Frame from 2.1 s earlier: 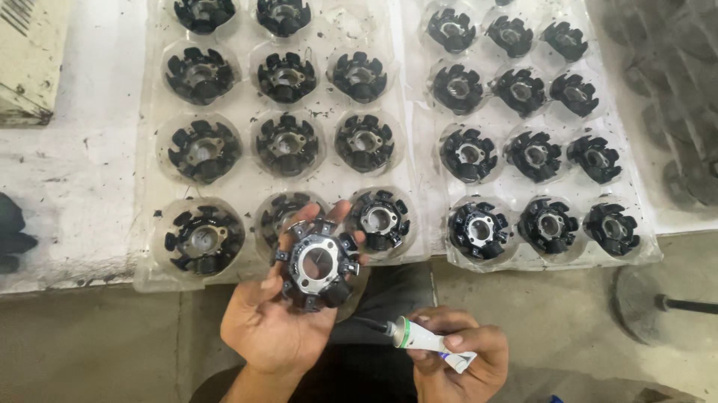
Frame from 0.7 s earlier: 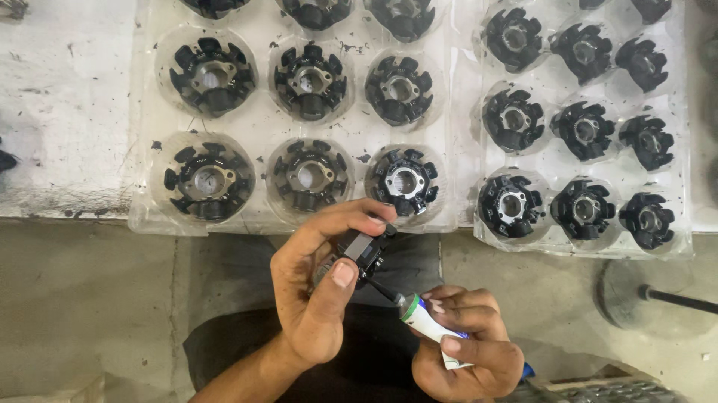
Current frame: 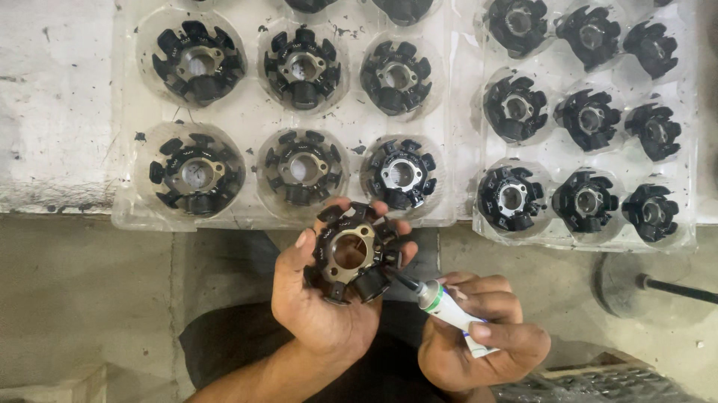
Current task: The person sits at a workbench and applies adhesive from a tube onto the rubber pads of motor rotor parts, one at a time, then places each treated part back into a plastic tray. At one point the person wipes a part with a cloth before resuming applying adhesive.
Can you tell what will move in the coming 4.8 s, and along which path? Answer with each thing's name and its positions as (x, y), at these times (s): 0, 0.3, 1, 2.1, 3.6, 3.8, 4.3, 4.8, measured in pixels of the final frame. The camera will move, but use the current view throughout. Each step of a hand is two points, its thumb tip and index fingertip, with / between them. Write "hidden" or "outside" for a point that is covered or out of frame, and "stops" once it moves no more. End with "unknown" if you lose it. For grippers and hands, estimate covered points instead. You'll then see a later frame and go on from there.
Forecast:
white adhesive tube with black nozzle: (451, 311) (441, 308) (440, 309) (411, 236) (284, 203) (262, 204) (301, 215) (306, 226)
black rotor with metal hub: (350, 252) (358, 250) (359, 238) outside outside stops
grey knitted cloth rag: hidden hidden hidden hidden (122, 158) (197, 190) (99, 154) (63, 133)
left hand: (299, 235)/(345, 200) (302, 232)/(351, 205) (281, 217)/(343, 195) outside (116, 195)/(87, 193) (168, 214)/(144, 207) (23, 166)/outside (90, 191)/outside
right hand: (438, 304)/(488, 322) (428, 300)/(474, 319) (425, 308)/(472, 319) (403, 244)/(420, 252) (289, 215)/(319, 198) (264, 213)/(285, 192) (307, 223)/(321, 206) (312, 234)/(327, 218)

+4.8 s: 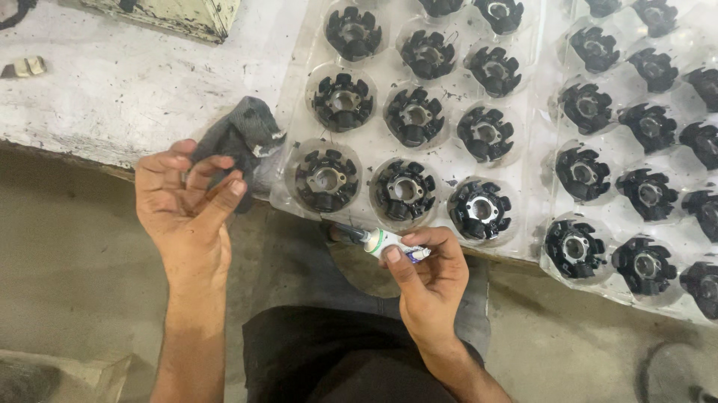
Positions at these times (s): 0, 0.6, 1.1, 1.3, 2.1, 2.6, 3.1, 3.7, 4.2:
white adhesive tube with black nozzle: (389, 245) (386, 246) (355, 186) (331, 194) (313, 241) (323, 252) (333, 264) (342, 286) (349, 306)
grey knitted cloth rag: (240, 140) (246, 144) (279, 159) (288, 177) (293, 205) (327, 226) (294, 226) (338, 248) (332, 251)
left hand: (240, 184)/(184, 164) (227, 123)/(208, 123) (257, 185)/(252, 177) (268, 205)/(255, 197) (271, 231)/(237, 245) (323, 253)/(305, 232) (265, 231)/(265, 223) (318, 250)/(319, 243) (309, 240)/(305, 236)
right hand: (393, 253)/(408, 241) (393, 253)/(410, 244) (357, 193)/(373, 182) (329, 203)/(335, 185) (321, 238)/(326, 222) (347, 240)/(346, 218) (353, 270)/(341, 245) (353, 257)/(340, 246) (358, 307)/(348, 277)

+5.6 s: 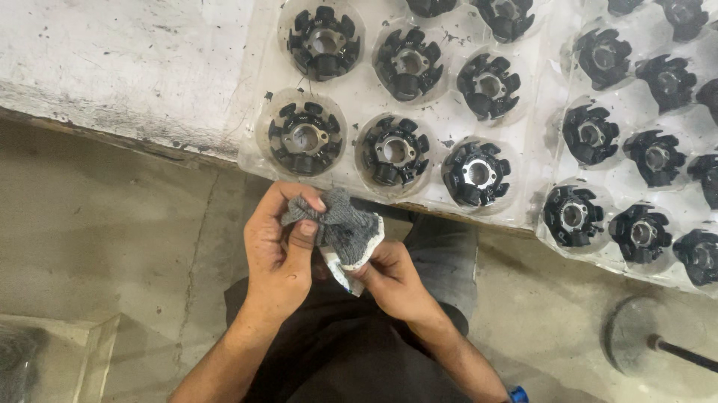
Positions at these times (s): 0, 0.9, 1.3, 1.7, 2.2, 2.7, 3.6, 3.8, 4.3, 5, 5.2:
white adhesive tube with black nozzle: (342, 275) (340, 273) (343, 283) (351, 291) (337, 288) (338, 288) (357, 293) (350, 293) (353, 282) (364, 303) (366, 306)
grey knitted cloth rag: (339, 227) (342, 231) (341, 238) (327, 237) (349, 248) (353, 248) (350, 245) (355, 252) (356, 239) (366, 240) (368, 245)
left hand: (318, 215)/(318, 211) (318, 222)/(319, 213) (319, 237)/(317, 226) (299, 233)/(303, 225) (322, 241)/(325, 230) (324, 236)/(328, 227) (322, 241)/(321, 230) (331, 249)/(328, 239) (332, 233)/(330, 223) (334, 224)/(346, 218) (336, 226)/(346, 220)
right hand: (348, 266)/(335, 262) (349, 269)/(337, 259) (356, 269)/(342, 278) (353, 299)/(338, 286) (350, 295)/(344, 292) (356, 303)/(344, 299) (371, 304)/(355, 297) (366, 301)/(356, 295) (370, 286)/(357, 274) (378, 313)/(360, 310) (366, 352)/(356, 324)

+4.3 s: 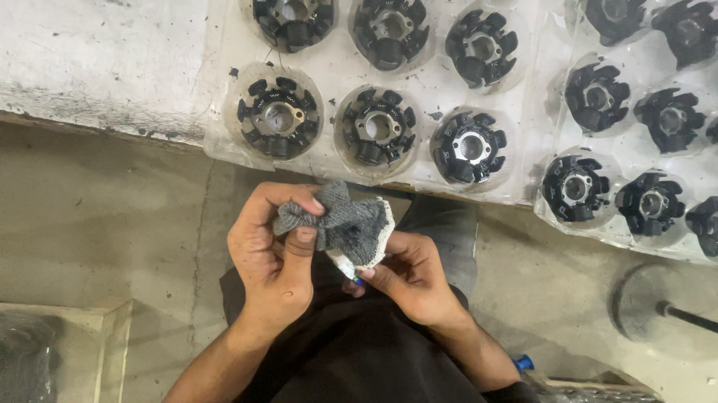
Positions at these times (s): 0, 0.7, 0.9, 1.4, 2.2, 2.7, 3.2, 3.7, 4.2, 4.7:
white adhesive tube with black nozzle: (344, 265) (354, 288) (354, 292) (348, 279) (380, 250) (353, 242) (341, 211) (380, 178) (395, 199) (390, 204)
grey knitted cloth rag: (340, 223) (352, 224) (355, 228) (347, 224) (344, 231) (313, 214) (284, 198) (193, 165) (165, 66) (165, 66)
left hand: (314, 218)/(312, 208) (317, 208)/(330, 201) (319, 210)/(331, 203) (313, 213)/(320, 204) (337, 250)/(314, 235) (296, 231)/(282, 208) (273, 207)/(265, 199) (155, 164)/(150, 153) outside outside
right hand: (362, 269)/(348, 258) (370, 297)/(348, 296) (356, 338)/(342, 311) (355, 323)/(342, 286) (386, 252)/(391, 226) (367, 241)/(369, 230) (344, 221)/(354, 197) (392, 190)/(381, 165) (410, 209)/(391, 186) (405, 214)/(389, 192)

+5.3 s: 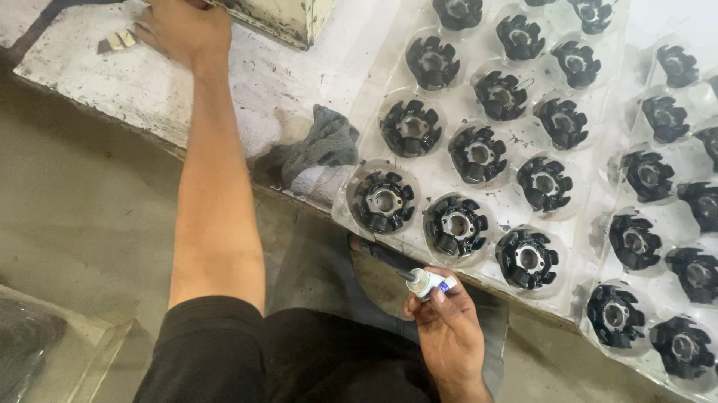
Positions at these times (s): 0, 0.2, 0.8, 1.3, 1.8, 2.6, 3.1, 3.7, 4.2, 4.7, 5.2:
white adhesive tube with black nozzle: (429, 282) (433, 289) (432, 304) (419, 308) (429, 309) (530, 358) (482, 386) (488, 381) (512, 343) (512, 356) (507, 368)
black rotor with metal hub: (591, 11) (591, 11) (591, 11) (591, 11) hidden hidden hidden (605, 62) (485, 215) (495, 273) (498, 290)
small white cap: hidden (199, 30) hidden hidden (256, 254) hidden hidden hidden hidden hidden hidden
left hand: (204, 1)/outside (190, 33)/(150, 3) (210, 175)/(224, 170) (271, 248)/(275, 249) (246, 242)/(240, 240) (474, 67)/(491, 42) unknown
right hand: (442, 294)/(427, 274) (447, 301)/(431, 279) (445, 316)/(431, 296) (433, 319)/(419, 300) (442, 321)/(427, 299) (534, 378)/(539, 347) (495, 396)/(493, 376) (486, 382)/(500, 366) (518, 360)/(523, 337) (503, 367)/(531, 358) (499, 368)/(527, 371)

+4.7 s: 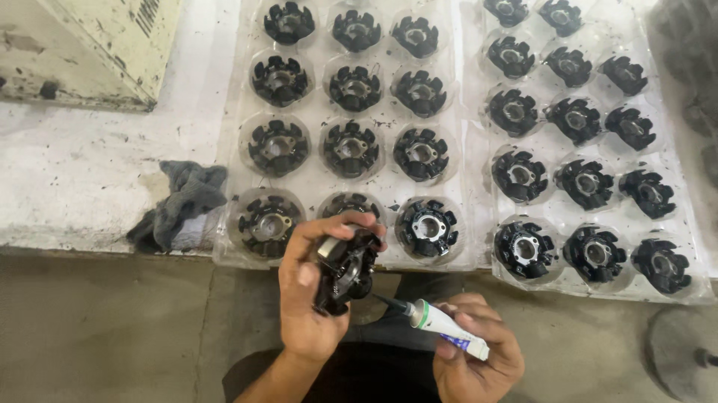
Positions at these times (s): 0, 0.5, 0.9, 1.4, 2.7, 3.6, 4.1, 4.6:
white adhesive tube with black nozzle: (445, 327) (442, 341) (448, 349) (450, 354) (461, 349) (485, 310) (431, 345) (414, 351)
black rotor with metal hub: (348, 270) (363, 284) (377, 286) (376, 284) (372, 292) (376, 113) (390, 47) (401, 1)
left hand: (308, 271)/(347, 233) (342, 303)/(369, 272) (359, 299)/(384, 274) (357, 297)/(381, 270) (330, 273)/(367, 250) (358, 68)/(377, 79) unknown
right hand: (441, 341)/(462, 322) (437, 344)/(457, 337) (452, 352)/(464, 343) (458, 362)/(466, 350) (459, 345)/(482, 345) (475, 312)/(505, 313) (442, 354)/(456, 349) (434, 353)/(439, 341)

